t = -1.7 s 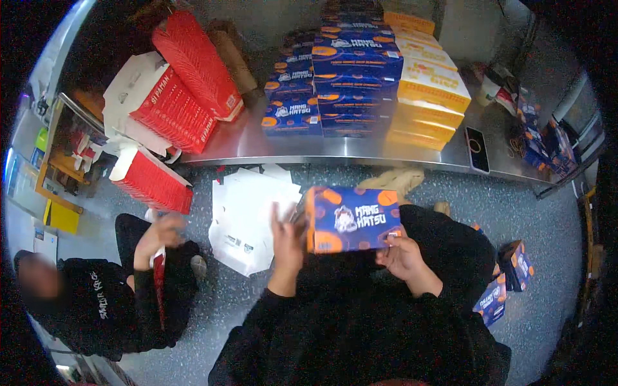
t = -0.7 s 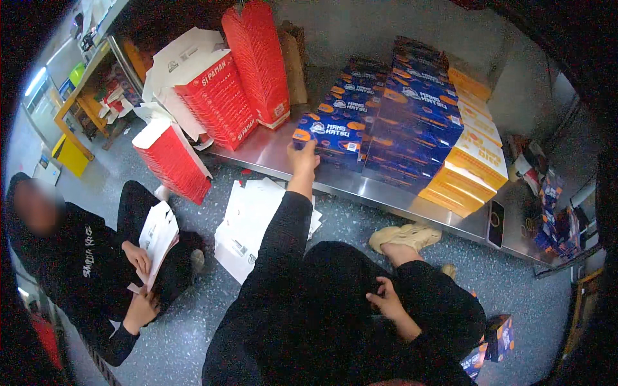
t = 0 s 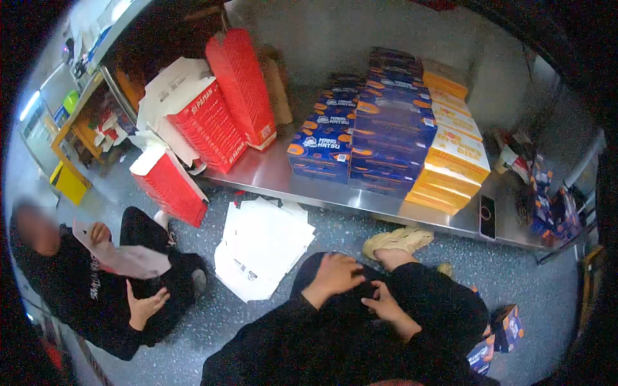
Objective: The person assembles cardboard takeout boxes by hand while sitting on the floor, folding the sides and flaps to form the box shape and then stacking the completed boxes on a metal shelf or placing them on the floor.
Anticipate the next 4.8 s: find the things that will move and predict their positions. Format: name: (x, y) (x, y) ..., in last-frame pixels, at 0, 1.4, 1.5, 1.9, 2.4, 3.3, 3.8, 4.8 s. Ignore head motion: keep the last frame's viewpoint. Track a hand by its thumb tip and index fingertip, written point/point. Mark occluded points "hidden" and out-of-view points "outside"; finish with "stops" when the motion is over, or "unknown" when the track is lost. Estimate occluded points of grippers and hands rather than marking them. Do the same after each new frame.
blue and orange Mang Katsu box: (509, 326) (506, 322) (508, 319) (533, 292) (427, 282) (369, 234) (370, 234) (358, 234)
blue and orange Mang Katsu box: (481, 355) (481, 355) (481, 355) (481, 355) (481, 355) (481, 355) (499, 326) (464, 270)
left hand: (360, 276)/(356, 260) (354, 276)/(344, 257) (357, 275)/(347, 258) (393, 284)/(386, 264) (401, 290)/(394, 268) (335, 238)/(339, 237) (336, 239)/(338, 237) (316, 241)/(335, 240)
right hand: (362, 302)/(373, 282) (511, 340)/(501, 343) (511, 347)/(503, 347) (528, 324)/(525, 317) (488, 295)/(492, 282) (379, 261)/(382, 250) (380, 260)/(384, 256) (486, 267)/(487, 244)

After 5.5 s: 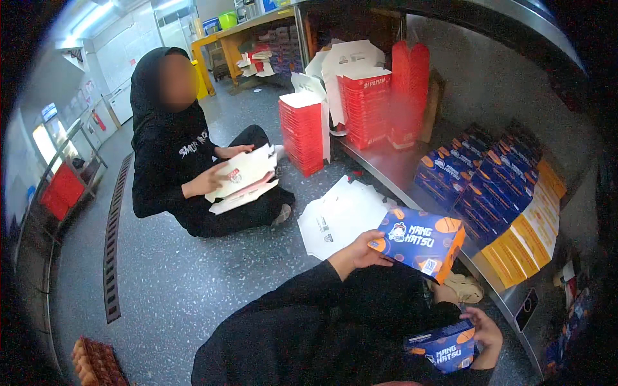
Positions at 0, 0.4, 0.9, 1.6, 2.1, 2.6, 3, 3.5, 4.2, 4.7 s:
blue and orange Mang Katsu box: (418, 242) (438, 250) (457, 309) (458, 304) (456, 319) (448, 318) (429, 300) (420, 287) (415, 277) (422, 310)
blue and orange Mang Katsu box: (442, 348) (439, 356) (439, 341) (436, 328) (435, 340) (427, 322) (405, 309) (391, 290) (389, 285) (391, 309)
left hand: (383, 231)/(398, 237) (402, 245)/(411, 253) (432, 294)/(438, 298) (436, 301)/(438, 267) (430, 321)/(447, 274) (417, 305)/(428, 286) (407, 284)/(410, 280) (399, 295)/(394, 256) (402, 295)/(389, 253) (397, 321)/(409, 269)
right hand: (471, 339)/(469, 310) (459, 364)/(478, 326) (477, 341)/(483, 336) (466, 344)/(457, 333) (470, 346)/(460, 333) (460, 341)/(451, 330) (432, 332)/(425, 325) (423, 324)/(422, 316) (438, 312)/(442, 305) (432, 330)/(430, 312)

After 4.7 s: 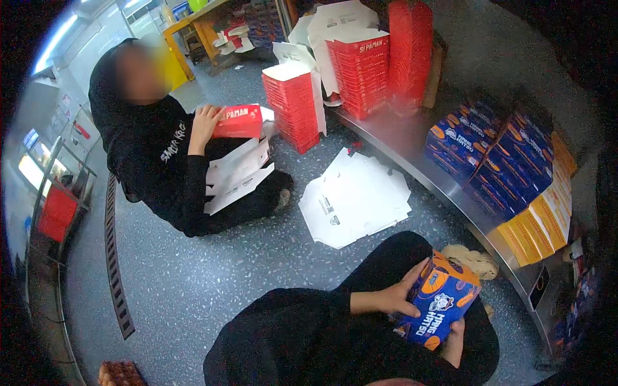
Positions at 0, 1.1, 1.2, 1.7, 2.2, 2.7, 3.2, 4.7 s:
blue and orange Mang Katsu box: (442, 301) (440, 306) (442, 305) (440, 304) (439, 301) (438, 297) (441, 300) (443, 103)
blue and orange Mang Katsu box: (411, 304) (411, 310) (411, 310) (409, 310) (410, 304) (412, 295) (418, 286) (464, 142)
left hand: (418, 317)/(426, 257) (421, 317)/(431, 262) (422, 317)/(431, 261) (421, 314)/(429, 263) (410, 274)/(414, 233) (359, 177)/(356, 172) (428, 303)/(429, 257) (428, 105)/(429, 98)
right hand: (454, 323)/(449, 300) (444, 327)/(447, 303) (445, 326)/(449, 302) (443, 326)/(450, 302) (446, 321)/(452, 295) (450, 320)/(455, 293) (454, 321)/(458, 294) (411, 300)/(426, 282)

